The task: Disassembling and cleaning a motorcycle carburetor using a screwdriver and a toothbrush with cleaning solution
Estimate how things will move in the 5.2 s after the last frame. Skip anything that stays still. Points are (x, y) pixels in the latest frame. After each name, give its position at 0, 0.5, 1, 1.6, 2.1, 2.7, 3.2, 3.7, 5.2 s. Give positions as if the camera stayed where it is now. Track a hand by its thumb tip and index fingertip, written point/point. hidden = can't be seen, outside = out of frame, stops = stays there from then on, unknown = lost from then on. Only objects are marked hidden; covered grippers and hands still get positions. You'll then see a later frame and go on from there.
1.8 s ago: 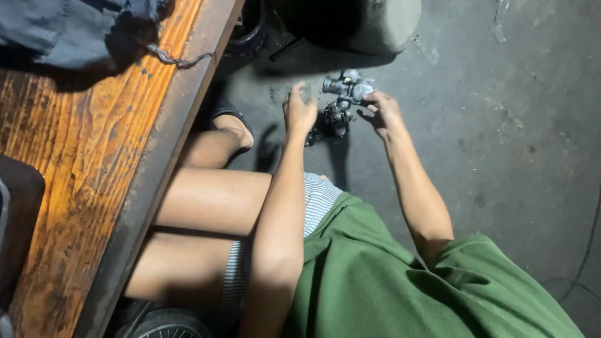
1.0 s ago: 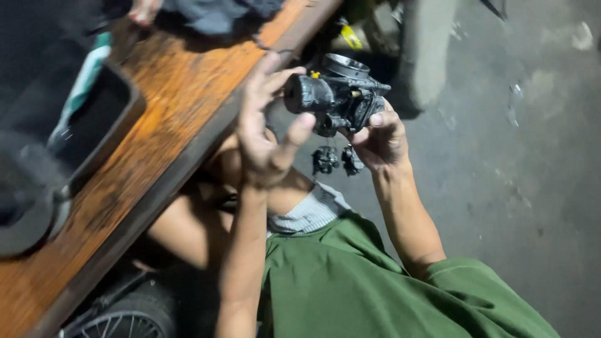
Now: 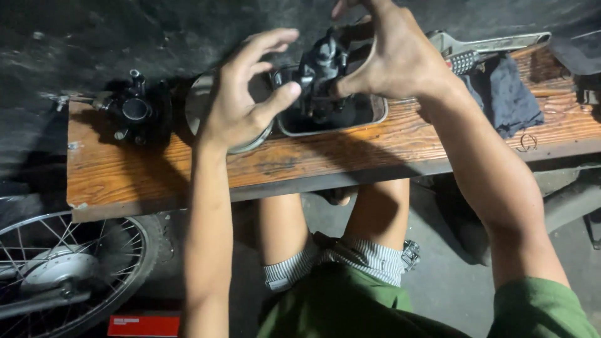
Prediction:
metal motorcycle carburetor: (322, 75) (305, 94) (287, 92) (285, 89) (289, 91) (281, 92) stops
screwdriver with stars-and-stripes handle: (457, 64) (457, 64) (457, 64) (457, 64) (401, 34) (402, 20) outside outside outside
left hand: (299, 95)/(294, 32) (287, 113)/(291, 27) (288, 98)/(289, 15) (287, 96)/(289, 29) (283, 102)/(288, 62) (278, 103)/(287, 66) (274, 105)/(282, 64) (277, 107)/(285, 64) (278, 101)/(282, 61)
right hand: (341, 89)/(336, 18) (322, 99)/(308, 44) (307, 107)/(298, 54) (372, 3)/(371, 13) (408, 42)/(398, 26) (427, 11)/outside outside outside (313, 24)/outside

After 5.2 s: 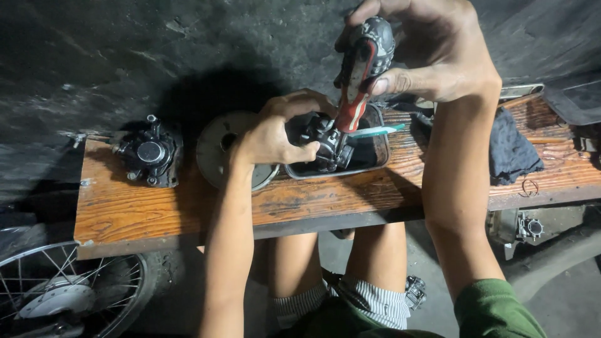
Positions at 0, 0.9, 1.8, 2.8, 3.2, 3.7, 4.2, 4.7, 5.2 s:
screwdriver with stars-and-stripes handle: (362, 77) (357, 77) (367, 85) (364, 93) (363, 93) (358, 88) (356, 86) (358, 85) (361, 80)
right hand: (370, 97)/(363, 24) (372, 96)/(358, 28) (373, 101)/(370, 45) (390, 103)/(383, 57) (393, 94)/(380, 56) (381, 85)/(380, 46) (375, 94)/(375, 41) (377, 96)/(384, 35) (378, 96)/(385, 34)

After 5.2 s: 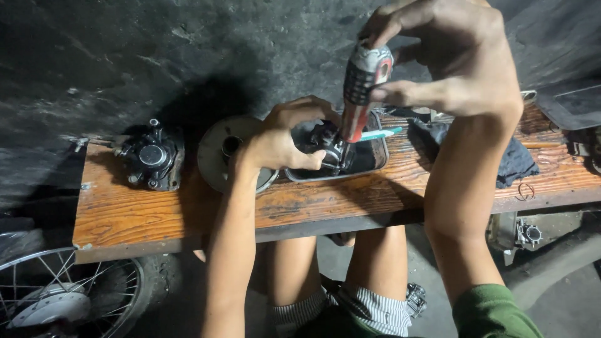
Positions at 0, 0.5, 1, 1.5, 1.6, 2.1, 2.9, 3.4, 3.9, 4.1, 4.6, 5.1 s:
screwdriver with stars-and-stripes handle: (362, 90) (361, 91) (360, 92) (361, 95) (357, 91) (355, 92) (369, 86) (379, 89) (387, 92) (386, 85) stops
right hand: (378, 105)/(384, 46) (373, 100)/(379, 40) (369, 99)/(378, 49) (365, 96)/(385, 48) (379, 80)/(376, 44) (377, 80)/(373, 44) (385, 93)/(394, 40) (399, 92)/(416, 42) (399, 102)/(433, 43) (412, 88)/(430, 33) (405, 99)/(434, 36) (406, 97)/(424, 32)

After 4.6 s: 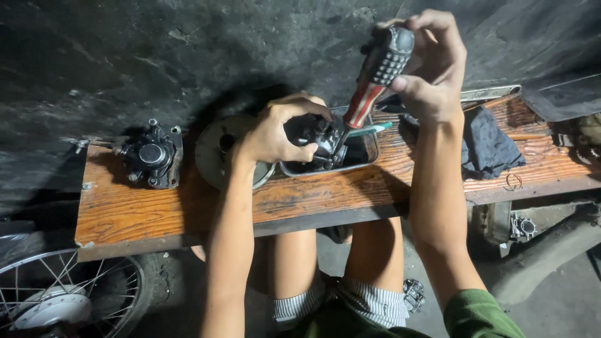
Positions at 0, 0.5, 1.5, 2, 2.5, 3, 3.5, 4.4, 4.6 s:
screwdriver with stars-and-stripes handle: (377, 75) (377, 74) (385, 75) (376, 74) (381, 75) (370, 73) (367, 72) (380, 75) (419, 76)
right hand: (393, 89)/(417, 26) (394, 87)/(408, 23) (398, 88)/(411, 24) (404, 76)/(404, 21) (391, 88)/(407, 25) (390, 85)/(385, 18) (388, 83)/(389, 14) (393, 83)/(413, 7) (437, 82)/(464, 26)

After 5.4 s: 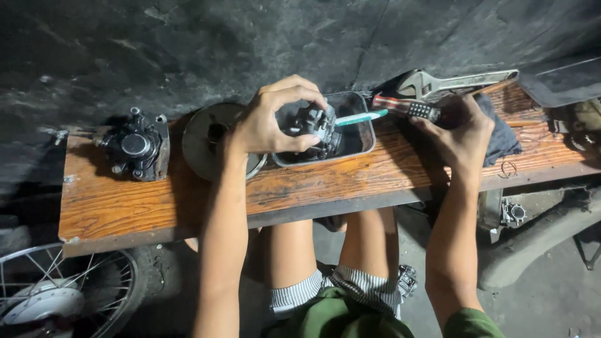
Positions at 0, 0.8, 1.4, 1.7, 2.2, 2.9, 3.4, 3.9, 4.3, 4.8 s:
screwdriver with stars-and-stripes handle: (408, 108) (403, 111) (403, 111) (403, 111) (403, 111) (403, 111) (403, 111) (403, 111) (404, 107) (418, 99)
small carburetor screw: hidden (325, 148) (326, 146) (326, 144) (326, 144) (326, 137) (273, 156) (223, 174) hidden hidden
left hand: (315, 141)/(323, 109) (322, 139)/(323, 107) (322, 140)/(323, 107) (323, 140)/(324, 108) (321, 139)/(324, 106) (318, 137)/(326, 109) (231, 153)/(239, 144) (197, 187)/(204, 166) (323, 129)/(305, 109) (323, 124)/(328, 96)
right hand: (414, 121)/(441, 109) (325, 155)/(335, 145) (328, 153)/(333, 141) (328, 152)/(332, 143) (331, 149)/(332, 142) (333, 147)/(336, 136) (261, 182)/(260, 173) (275, 187)/(267, 177) (397, 126)/(401, 101) (416, 111)/(433, 86)

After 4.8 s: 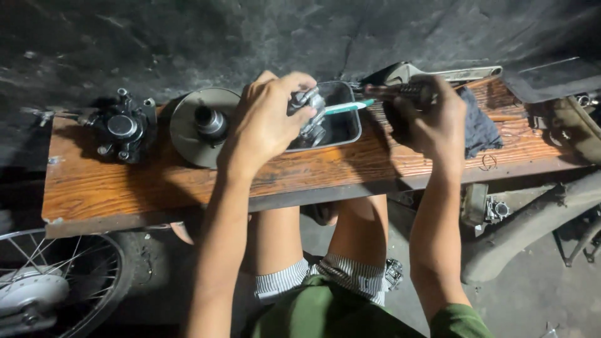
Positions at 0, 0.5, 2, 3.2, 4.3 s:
metal motorcycle carburetor: (306, 115) (292, 119) (290, 115) stops
screwdriver with stars-and-stripes handle: (402, 92) (432, 50) (349, 60) (341, 59) (347, 56)
left hand: (307, 113)/(313, 85) (268, 111)/(312, 85) (296, 118)/(292, 90) (299, 116)/(293, 97) (300, 116)/(292, 99)
right hand: (400, 103)/(415, 79) (436, 51)/(493, 9) (347, 79)/(371, 9) (341, 74)/(357, 23) (351, 64)/(390, 17)

